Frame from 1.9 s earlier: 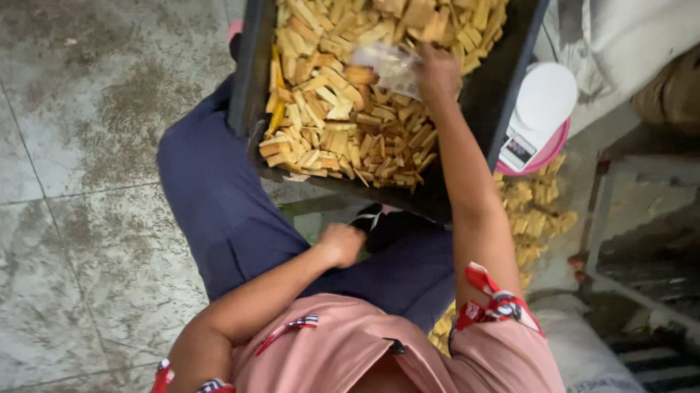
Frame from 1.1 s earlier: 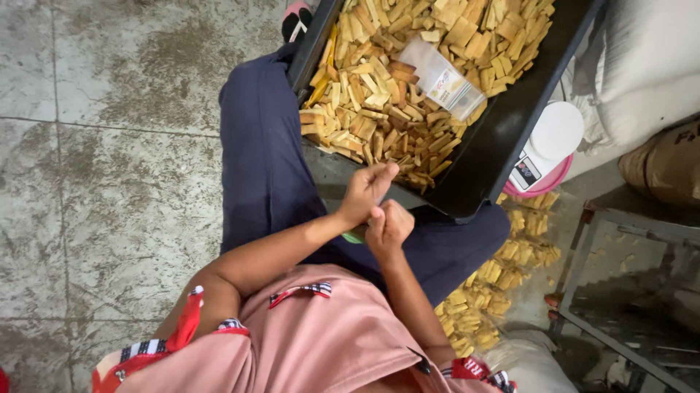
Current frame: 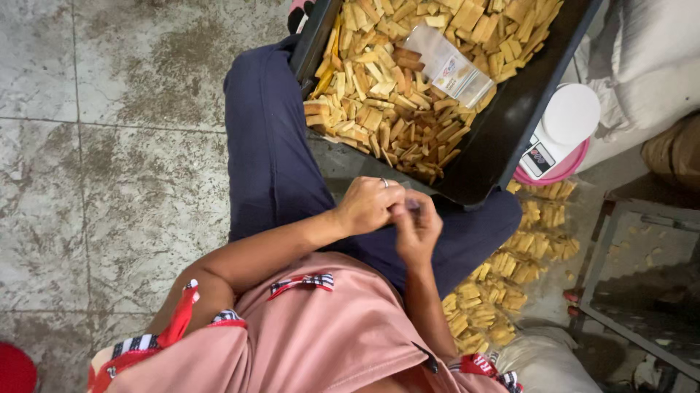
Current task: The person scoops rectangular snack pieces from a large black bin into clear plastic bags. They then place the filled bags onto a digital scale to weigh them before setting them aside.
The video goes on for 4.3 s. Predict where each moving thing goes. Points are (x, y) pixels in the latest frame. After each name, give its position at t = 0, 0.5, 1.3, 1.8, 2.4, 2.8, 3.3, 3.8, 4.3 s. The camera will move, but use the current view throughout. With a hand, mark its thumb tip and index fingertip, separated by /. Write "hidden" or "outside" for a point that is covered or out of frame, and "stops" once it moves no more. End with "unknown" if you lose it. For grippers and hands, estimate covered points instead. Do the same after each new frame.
clear plastic bag: (409, 207) (397, 213) (418, 154) (413, 124) (403, 170) (443, 230) (440, 225) (443, 233) (440, 233)
left hand: (408, 211)/(400, 201) (407, 217)/(425, 196) (407, 169)/(427, 139) (426, 191)/(448, 159) (430, 230)/(468, 209) (417, 235)/(453, 174) (435, 221)/(457, 170) (424, 221)/(447, 167) (418, 214)/(444, 175)
right hand: (402, 203)/(407, 194) (409, 214)/(432, 198) (432, 181)/(433, 159) (399, 148)/(401, 119) (379, 182)/(391, 160) (402, 199)/(396, 198) (403, 189)/(392, 177) (402, 212)/(391, 188) (410, 202)/(405, 193)

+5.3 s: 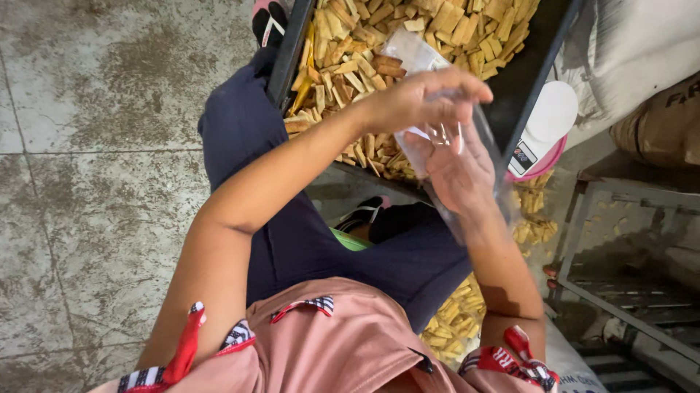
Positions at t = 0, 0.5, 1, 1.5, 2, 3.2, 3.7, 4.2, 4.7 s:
clear plastic bag: (454, 164) (466, 73) (466, 79) (472, 119) (474, 100) (478, 73) (477, 71) (475, 79) (473, 88)
handful of rectangular snack pieces: hidden hidden (485, 121) (456, 116) (425, 89) (414, 58) (416, 58) (416, 67) (415, 76)
left hand: (463, 114)/(485, 99) (371, 2)/outside outside (428, 68)/(459, 31) (420, 50)/(444, 13) (400, 20)/(404, 21) (405, 25)/(410, 15) unknown
right hand: (457, 141)/(447, 100) (395, 131)/(394, 117) (485, 145)/(519, 123) (466, 127)/(473, 105) (506, 126)/(504, 112) (388, 164)/(387, 158) (373, 136)/(384, 137) (366, 155)/(373, 141) (523, 163)/(534, 146)

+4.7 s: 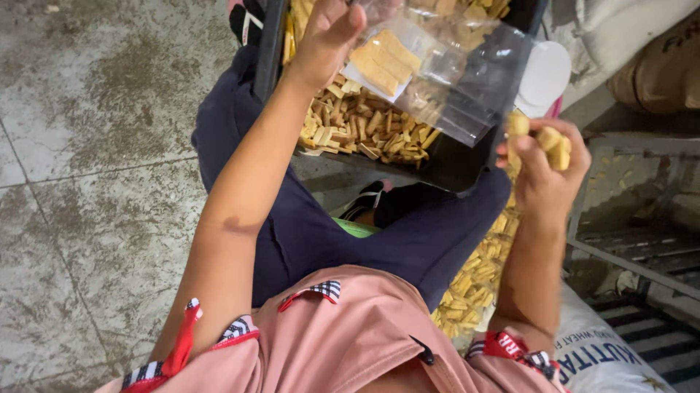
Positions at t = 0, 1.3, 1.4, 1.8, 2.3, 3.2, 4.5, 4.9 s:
clear plastic bag: (443, 66) (461, 124) (461, 122) (462, 126) (461, 124) (467, 130) (472, 142) (475, 141)
handful of rectangular snack pieces: (384, 61) (400, 122) (397, 121) (398, 123) (396, 122) (394, 131) (396, 150) (400, 147)
handful of rectangular snack pieces: (540, 144) (438, 110) (437, 110) (440, 122) (436, 118) (433, 121) (435, 130) (431, 111)
left hand: (355, 25)/outside (399, 97)/(428, 49) (399, 95)/(428, 47) (392, 97)/(428, 45) (392, 95)/(426, 43) (397, 106)/(426, 57) (401, 135)/(431, 71) (399, 129)/(426, 69)
right hand: (504, 136)/(513, 118) (443, 128)/(447, 99) (434, 130)/(446, 109) (438, 148)/(427, 127) (437, 133)/(438, 121) (419, 146)/(421, 125) (433, 167)/(438, 144) (439, 154)/(440, 126)

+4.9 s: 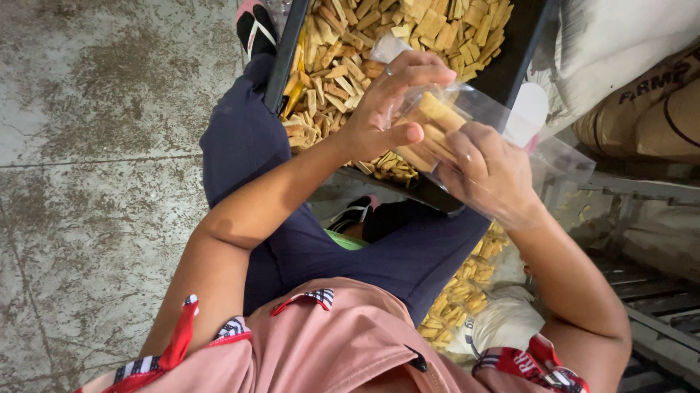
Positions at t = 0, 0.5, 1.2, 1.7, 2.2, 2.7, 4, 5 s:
clear plastic bag: (483, 151) (479, 148) (486, 150) (469, 133) (451, 98) (434, 67) (445, 90) (456, 139)
handful of rectangular snack pieces: (416, 151) (415, 148) (409, 147) (406, 140) (384, 99) (364, 63) (370, 84) (395, 138)
handful of rectangular snack pieces: (442, 122) (438, 116) (437, 119) (424, 110) (404, 71) (386, 38) (394, 64) (411, 109)
handful of rectangular snack pieces: hidden hidden hidden hidden hidden (378, 152) (500, 153) (446, 147)
left hand: (419, 133)/(444, 82) (420, 128)/(449, 78) (411, 115)/(442, 73) (408, 108)/(428, 71) unknown
right hand: (445, 163)/(451, 136) (451, 155)/(439, 136) (440, 150)/(455, 134) (473, 134)/(459, 112) (362, 154)/(353, 145) (380, 149)/(379, 137) (494, 163)/(500, 149) (459, 129)/(461, 117)

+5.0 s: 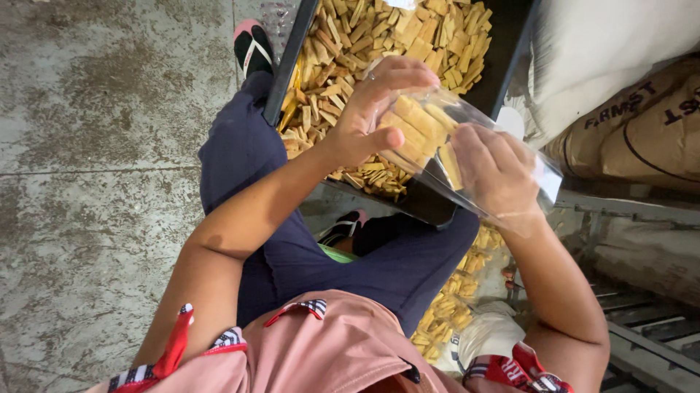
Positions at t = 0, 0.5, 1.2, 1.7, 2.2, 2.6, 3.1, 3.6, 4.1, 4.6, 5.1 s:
clear plastic bag: (459, 147) (461, 151) (452, 136) (458, 145) (441, 98) (439, 85) (434, 82) (434, 87) (440, 100) (437, 136) (440, 141)
handful of rectangular snack pieces: (402, 144) (404, 144) (395, 135) (398, 144) (380, 105) (372, 91) (374, 91) (376, 94) (374, 101) (385, 137) (382, 139)
handful of rectangular snack pieces: (419, 118) (421, 118) (414, 114) (416, 125) (401, 82) (389, 67) (391, 68) (393, 73) (393, 83) hidden hidden
handful of rectangular snack pieces: (448, 155) (446, 156) (453, 151) (426, 117) hidden hidden hidden hidden hidden hidden hidden
handful of rectangular snack pieces: hidden hidden hidden hidden hidden hidden hidden hidden (417, 161) (433, 148) (418, 142)
left hand: (396, 137)/(430, 82) (399, 133)/(428, 84) (400, 110)/(418, 69) (407, 112)/(429, 72) (368, 65)/(391, 53) (365, 51)/(367, 54) (370, 51)/(375, 26) (373, 57)/(375, 28) (371, 61)/(384, 32) (396, 99)/(420, 67) (396, 103)/(422, 70)
right hand: (460, 139)/(463, 127) (458, 137)/(455, 126) (456, 154)/(471, 144) (454, 147)/(439, 122) (487, 138)/(496, 113) (366, 141)/(374, 130) (370, 133)/(371, 127) (349, 144)/(344, 134) (432, 163)/(429, 153) (444, 153)/(444, 140) (407, 153)/(418, 119)

